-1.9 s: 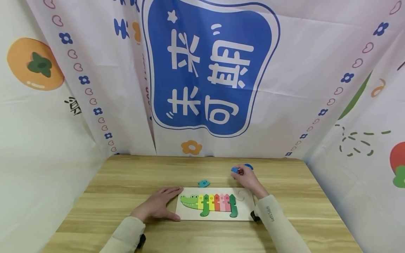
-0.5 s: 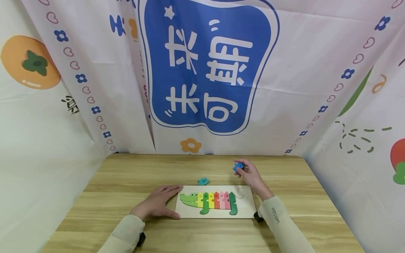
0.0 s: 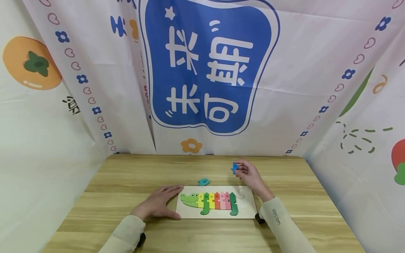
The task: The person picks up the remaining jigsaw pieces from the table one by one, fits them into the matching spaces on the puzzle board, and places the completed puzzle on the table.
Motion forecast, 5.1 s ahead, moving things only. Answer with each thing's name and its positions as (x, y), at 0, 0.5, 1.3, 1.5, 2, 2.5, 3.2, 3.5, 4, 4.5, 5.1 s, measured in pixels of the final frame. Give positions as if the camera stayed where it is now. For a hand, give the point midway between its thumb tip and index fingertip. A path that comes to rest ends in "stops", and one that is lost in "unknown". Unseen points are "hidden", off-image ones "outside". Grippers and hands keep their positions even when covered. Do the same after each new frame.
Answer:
blue crocodile body puzzle piece: (235, 168) (236, 172) (240, 197) (239, 199) (239, 201) stops
right hand: (229, 166) (229, 170) (232, 196) (232, 199) (232, 200) (232, 202) (232, 201) (233, 197) (239, 194) (234, 185) (200, 180)

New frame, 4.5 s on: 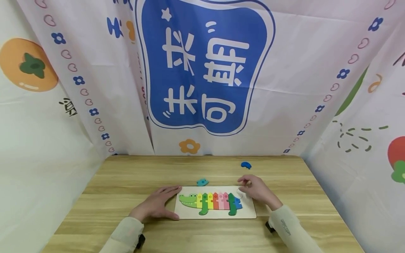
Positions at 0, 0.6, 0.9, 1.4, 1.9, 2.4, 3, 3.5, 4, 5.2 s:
teal puzzle piece: (202, 183) (202, 183) (201, 183) (202, 181) (204, 172) (207, 173) (221, 174) (238, 178) (240, 182) (245, 198)
right hand: (232, 185) (198, 180) (197, 181) (197, 181) (199, 170) (204, 169) (215, 170) (231, 175) (233, 181) (238, 198)

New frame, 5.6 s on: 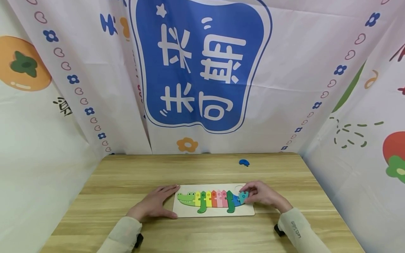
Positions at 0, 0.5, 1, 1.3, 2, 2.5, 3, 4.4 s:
right hand: (237, 197) (236, 197) (236, 197) (236, 198) (239, 182) (241, 164) (238, 165) (237, 168)

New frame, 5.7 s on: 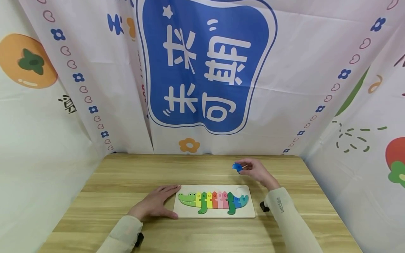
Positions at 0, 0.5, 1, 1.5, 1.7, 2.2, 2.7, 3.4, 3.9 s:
dark blue curved tail-tip puzzle piece: (237, 167) (238, 168) (239, 177) (242, 187) (241, 188) (242, 187) (242, 190) stops
right hand: (232, 167) (233, 168) (233, 177) (235, 185) (236, 186) (237, 186) (236, 189) stops

